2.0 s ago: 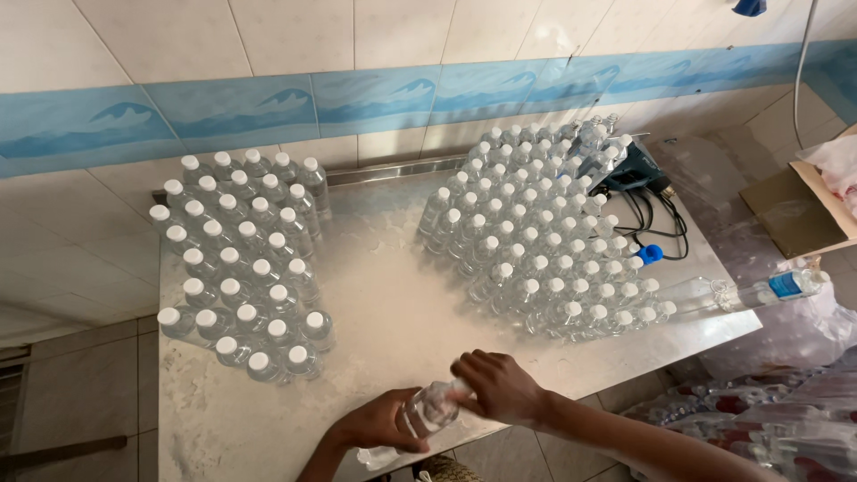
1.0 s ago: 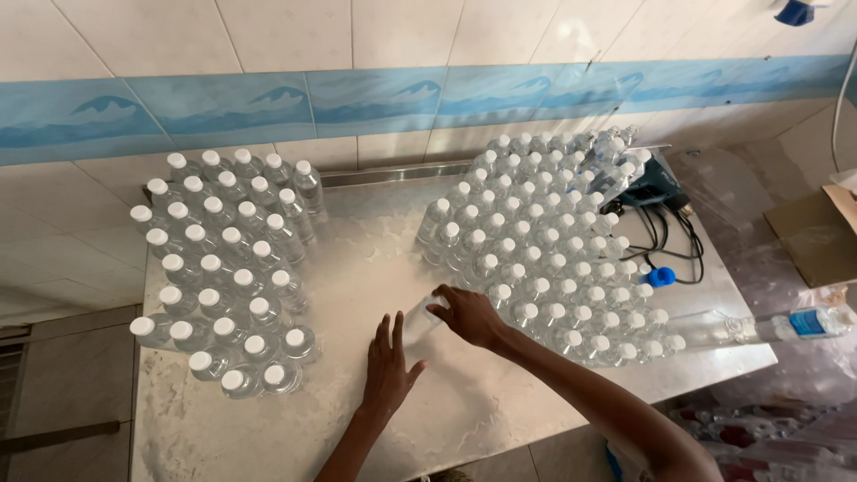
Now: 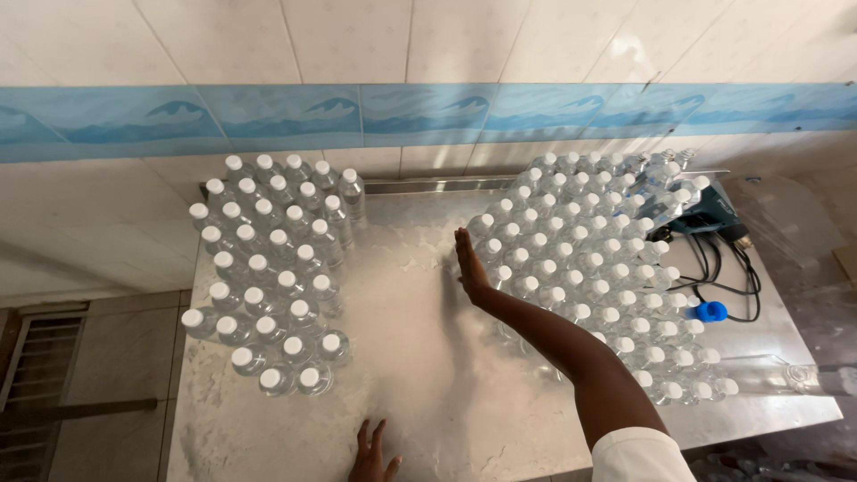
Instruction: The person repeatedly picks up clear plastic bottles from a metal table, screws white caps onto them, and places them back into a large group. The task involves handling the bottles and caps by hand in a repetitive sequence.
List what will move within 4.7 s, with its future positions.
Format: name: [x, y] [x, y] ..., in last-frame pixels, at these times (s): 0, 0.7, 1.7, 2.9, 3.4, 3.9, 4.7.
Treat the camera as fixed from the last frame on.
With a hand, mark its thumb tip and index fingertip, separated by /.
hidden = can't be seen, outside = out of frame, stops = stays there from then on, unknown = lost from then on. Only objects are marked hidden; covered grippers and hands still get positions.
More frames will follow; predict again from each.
clear plastic bottle with white cap: [336, 351] [336, 351] [408, 368] [404, 350] [400, 385] [379, 364] [402, 396]
left hand: [406, 455]/[388, 414] [350, 462]/[349, 443] [374, 440]/[381, 420] [417, 397]/[375, 336] [400, 416]/[369, 379] [415, 392]/[386, 348] [399, 406]/[401, 370]
right hand: [460, 283]/[452, 242] [364, 326]/[341, 299] [403, 344]/[405, 361] [397, 357]/[403, 337] [391, 365]/[392, 371] [391, 394]/[403, 355] [444, 372]/[472, 416]

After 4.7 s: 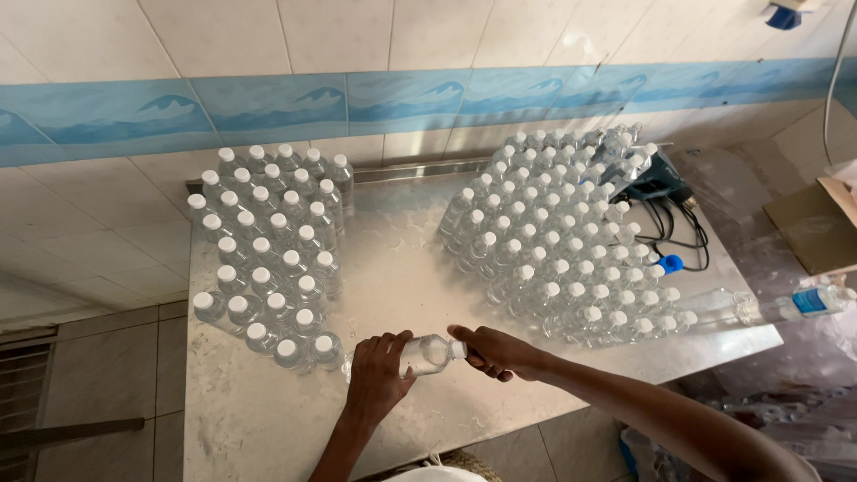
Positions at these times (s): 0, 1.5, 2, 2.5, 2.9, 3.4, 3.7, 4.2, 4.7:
clear plastic bottle with white cap: [412, 357] [432, 419] [443, 358] [480, 280] stops
clear plastic bottle with white cap: [327, 352] [327, 352] [327, 352] [327, 352] [327, 352] [322, 355] [344, 352] [394, 354] [390, 350]
left hand: [408, 372]/[408, 337] [436, 437]/[461, 429] [442, 363]/[445, 335] [440, 342]/[423, 299] [402, 420]/[384, 385] [346, 423]/[335, 404] [340, 421]/[335, 403] [367, 400]/[365, 381] [377, 393]/[368, 374]
right hand: [451, 329]/[480, 364] [470, 383]/[486, 387] [478, 334]/[494, 348] [485, 284]/[487, 270] [452, 343]/[451, 322] [310, 382]/[323, 335] [331, 363]/[350, 337] [393, 345]/[386, 347] [385, 345]/[384, 350]

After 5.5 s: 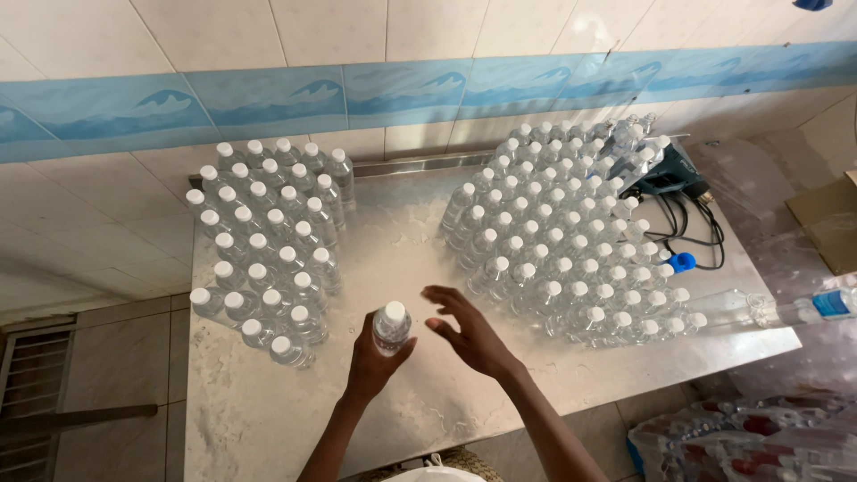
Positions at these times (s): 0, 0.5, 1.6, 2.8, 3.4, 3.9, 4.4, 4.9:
clear plastic bottle with white cap: [391, 331] [403, 368] [401, 416] [494, 304] [500, 295] stops
clear plastic bottle with white cap: [292, 352] [292, 352] [292, 352] [292, 352] [292, 352] [292, 352] [288, 358] [396, 369]
left hand: [416, 342]/[391, 312] [409, 392]/[408, 351] [410, 440]/[429, 406] [428, 376]/[412, 333] [365, 403]/[354, 376] [314, 403]/[295, 388] [315, 353]/[286, 349] [411, 363]/[410, 362]
right hand: [422, 332]/[417, 300] [444, 354]/[458, 365] [451, 386]/[461, 411] [494, 301]/[500, 293] [459, 328]/[461, 307] [339, 347]/[329, 316] [395, 386]/[396, 366] [445, 363]/[445, 354]

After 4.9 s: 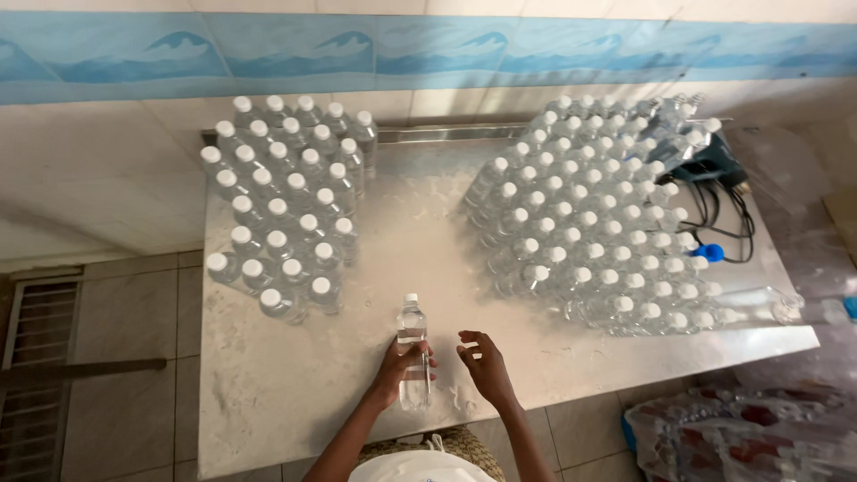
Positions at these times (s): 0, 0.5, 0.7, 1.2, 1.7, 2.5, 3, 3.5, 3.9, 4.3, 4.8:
clear plastic bottle with white cap: [412, 352] [405, 332] [406, 327] [401, 303] [375, 337] [392, 362] [418, 347] [432, 386] [440, 411] [481, 365] [556, 327]
left hand: [427, 347]/[425, 344] [422, 322]/[411, 318] [423, 319]/[412, 313] [436, 324]/[398, 283] [400, 328]/[379, 318] [410, 390]/[413, 348] [419, 380]/[421, 333] [422, 417]/[431, 384] [447, 445]/[472, 425] [485, 360]/[511, 362] [532, 362]/[530, 315]
right hand: [460, 348]/[460, 338] [463, 356]/[460, 352] [461, 351]/[456, 347] [445, 330]/[438, 324] [432, 367]/[426, 359] [442, 347]/[432, 322] [461, 329]/[463, 334] [458, 366]/[479, 382] [485, 400]/[488, 400] [512, 391]/[522, 415] [566, 324]/[572, 315]

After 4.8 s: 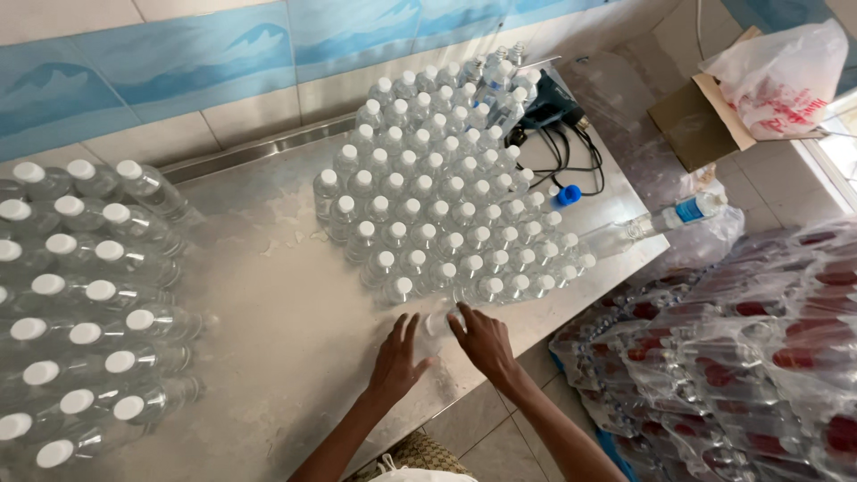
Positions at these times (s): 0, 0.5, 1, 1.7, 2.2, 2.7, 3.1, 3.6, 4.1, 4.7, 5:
clear plastic bottle with white cap: [441, 323] [458, 297] [447, 294] stops
clear plastic bottle with white cap: [83, 446] [83, 446] [83, 446] [83, 446] [77, 464] [265, 409] [259, 386] [236, 370] [255, 389] [257, 417] [270, 461]
left hand: [432, 360]/[416, 315] [308, 433]/[294, 412] [204, 469]/[185, 455] [158, 444]/[123, 449] [136, 428]/[93, 438] [285, 385]/[276, 385] [280, 365]/[269, 370] [283, 373]/[243, 351] [287, 376]/[257, 358] [293, 409]/[270, 383] [308, 481]/[300, 420]
right hand: [448, 317]/[455, 303] [451, 319]/[473, 280] [446, 303]/[450, 276] [450, 300]/[458, 271] [429, 332]/[449, 312] [399, 354]/[410, 322] [411, 376]/[415, 348] [384, 379]/[382, 353] [359, 396]/[355, 370] [345, 403]/[338, 378] [331, 415]/[311, 391]

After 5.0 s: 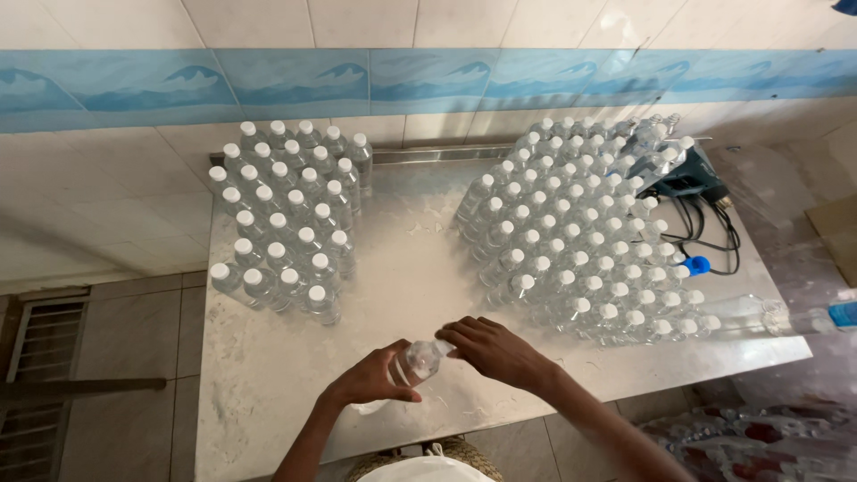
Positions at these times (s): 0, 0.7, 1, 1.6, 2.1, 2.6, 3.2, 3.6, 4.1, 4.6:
clear plastic bottle with white cap: [402, 371] [425, 407] [437, 382] [481, 366] [519, 330] [536, 304] stops
clear plastic bottle with white cap: [324, 305] [324, 305] [324, 305] [324, 305] [324, 305] [324, 305] [324, 305] [324, 305] [352, 332] [384, 345]
left hand: [422, 403]/[420, 359] [430, 432]/[447, 407] [455, 407]/[458, 378] [483, 386]/[497, 350] [515, 351]/[494, 321] [505, 329]/[481, 306] [415, 358]/[403, 346] [328, 371]/[324, 366] [348, 366]/[333, 325] [369, 372]/[356, 345]
right hand: [449, 361]/[438, 337] [466, 407]/[479, 395] [479, 359]/[497, 379] [528, 359]/[538, 384] [531, 322]/[538, 314] [532, 317]/[544, 292] [473, 323]/[483, 293] [320, 329]/[338, 283] [347, 329]/[354, 328] [377, 342]/[383, 346]

